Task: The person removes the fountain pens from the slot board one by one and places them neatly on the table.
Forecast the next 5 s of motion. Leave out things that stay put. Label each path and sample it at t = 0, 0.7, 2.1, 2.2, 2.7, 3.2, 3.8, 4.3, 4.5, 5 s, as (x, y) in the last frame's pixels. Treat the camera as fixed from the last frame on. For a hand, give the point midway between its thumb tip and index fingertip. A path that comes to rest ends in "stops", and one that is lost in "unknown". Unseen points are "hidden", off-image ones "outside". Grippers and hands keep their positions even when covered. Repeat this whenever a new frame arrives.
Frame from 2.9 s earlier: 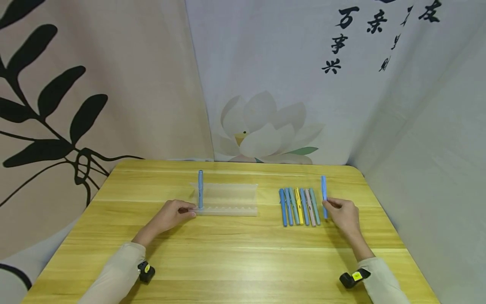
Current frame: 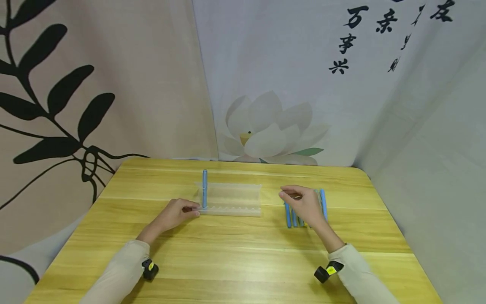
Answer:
blue fountain pen with clip: (205, 189) (205, 189) (204, 189) (204, 189) (205, 188) (209, 183) (226, 182) (246, 183) (254, 184) (276, 185)
right hand: (275, 191) (236, 196) (200, 194) (200, 195) (200, 193) (203, 187) (219, 187) (240, 187) (247, 188) (270, 188)

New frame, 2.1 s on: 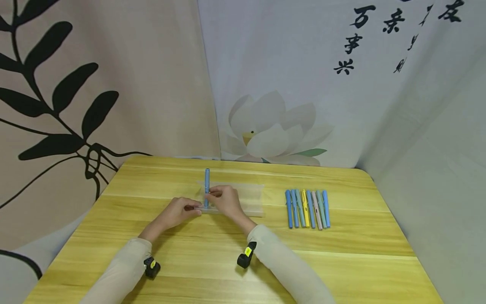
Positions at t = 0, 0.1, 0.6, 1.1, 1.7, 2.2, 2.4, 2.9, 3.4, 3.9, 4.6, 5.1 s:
blue fountain pen with clip: (207, 188) (207, 188) (207, 187) (211, 183) (228, 182) (248, 183) (256, 184) (278, 186) (300, 186) (320, 189) (334, 200) (336, 205)
right hand: (202, 193) (202, 194) (202, 192) (205, 186) (222, 186) (242, 187) (250, 188) (272, 189) (294, 189) (314, 192) (329, 200) (330, 206)

